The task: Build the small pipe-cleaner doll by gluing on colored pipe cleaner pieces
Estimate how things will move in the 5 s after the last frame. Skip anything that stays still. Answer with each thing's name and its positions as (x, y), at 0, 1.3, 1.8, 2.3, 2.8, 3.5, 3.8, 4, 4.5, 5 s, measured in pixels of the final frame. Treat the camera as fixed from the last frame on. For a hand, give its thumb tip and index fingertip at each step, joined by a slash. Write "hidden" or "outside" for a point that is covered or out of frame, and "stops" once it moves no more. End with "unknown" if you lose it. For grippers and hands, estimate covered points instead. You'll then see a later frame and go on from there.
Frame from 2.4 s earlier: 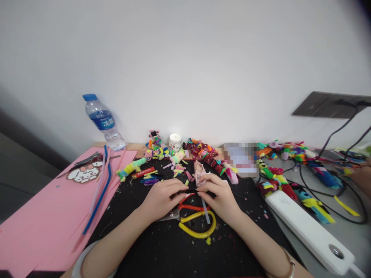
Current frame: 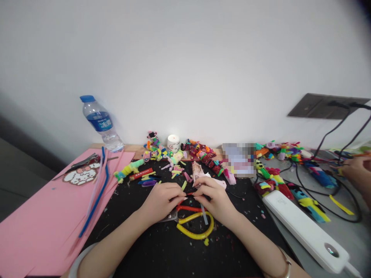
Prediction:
short black pipe cleaner piece: (190, 195) (184, 192) (181, 184) (180, 178) hidden hidden hidden hidden hidden hidden
short yellow-green pipe cleaner pieces: (184, 185) (184, 185) (184, 185) (184, 185) (185, 184) (190, 191) (189, 191) (189, 191) (192, 195) (194, 201)
left hand: (186, 195)/(187, 200) (179, 193)/(182, 194) (177, 189)/(181, 189) (180, 188)/(182, 186) (179, 186)/(183, 187) (186, 191)/(191, 190) (186, 192)/(191, 196) (185, 191)/(191, 197) (189, 195)/(191, 203) (194, 202)/(192, 212)
right hand: (195, 194)/(195, 200) (203, 185)/(198, 186) (203, 184)/(199, 186) (204, 183)/(200, 185) (202, 185)/(197, 184) (197, 191)/(196, 196) (196, 193)/(195, 197) (197, 192)/(196, 196) (200, 190)/(198, 197) (201, 191)/(199, 198)

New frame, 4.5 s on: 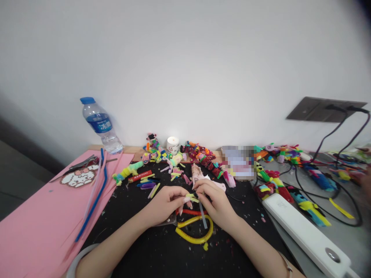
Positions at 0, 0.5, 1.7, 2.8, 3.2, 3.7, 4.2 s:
pink hot glue gun: (198, 177) (198, 177) (198, 177) (205, 182) (202, 184) stops
short yellow-green pipe cleaner pieces: (191, 198) (193, 204) (191, 193) (178, 178) stops
left hand: (189, 198)/(190, 206) (193, 205)/(191, 216) (185, 194)/(188, 200) (174, 181)/(176, 185) (174, 182)/(176, 187) stops
right hand: (199, 193)/(198, 200) (200, 194)/(198, 201) (204, 188)/(198, 184) (202, 187)/(201, 185) (199, 191)/(200, 192) (200, 191)/(204, 194) (200, 191)/(206, 195)

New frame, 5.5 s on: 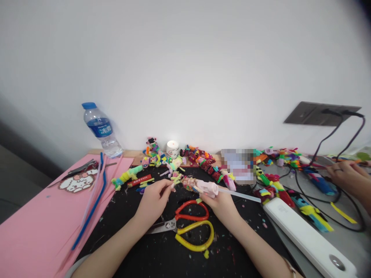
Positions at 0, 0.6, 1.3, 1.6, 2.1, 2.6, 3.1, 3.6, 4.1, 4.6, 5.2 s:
short yellow-green pipe cleaner pieces: (176, 180) (176, 180) (176, 179) (176, 180) (179, 181) (182, 186) (188, 194) (190, 198) (189, 199) (189, 199) (189, 203)
left hand: (172, 185)/(174, 191) (171, 185)/(173, 191) (171, 185)/(173, 190) (170, 185)/(173, 189) (174, 186)/(176, 191) (178, 190)/(178, 196) (182, 198)/(182, 204) (184, 201)/(184, 207) (184, 201)/(184, 208) (184, 204)/(186, 200) (184, 203)/(186, 204)
right hand: (201, 193)/(201, 195) (201, 193)/(199, 192) (201, 192)/(199, 190) (202, 192)/(198, 190) (205, 189)/(204, 184) (213, 194)/(206, 179) (202, 200)/(196, 181) (197, 197)/(191, 193) (196, 197)/(191, 195) (197, 197)/(191, 197) (196, 199)/(190, 199)

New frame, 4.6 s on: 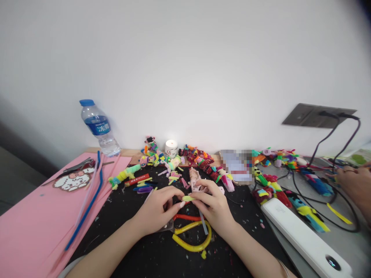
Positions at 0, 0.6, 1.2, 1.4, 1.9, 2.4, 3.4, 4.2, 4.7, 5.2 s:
left hand: (182, 203)/(185, 200) (182, 202)/(184, 203) (182, 202)/(184, 206) (182, 203)/(184, 206) (183, 203)/(184, 207) (183, 204)/(184, 207) (181, 200)/(183, 199) (177, 194)/(167, 208) (178, 197)/(181, 195) (181, 200)/(185, 200)

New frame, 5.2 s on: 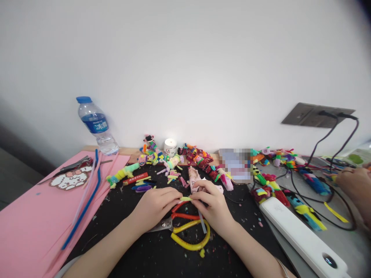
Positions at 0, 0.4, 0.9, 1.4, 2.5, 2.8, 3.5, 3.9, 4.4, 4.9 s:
left hand: (179, 199)/(183, 199) (180, 200)/(183, 202) (180, 201)/(182, 203) (180, 201)/(183, 202) (180, 200)/(184, 202) (178, 198)/(182, 195) (174, 190)/(166, 204) (172, 189)/(171, 197) (173, 192)/(168, 200) (172, 186)/(161, 198)

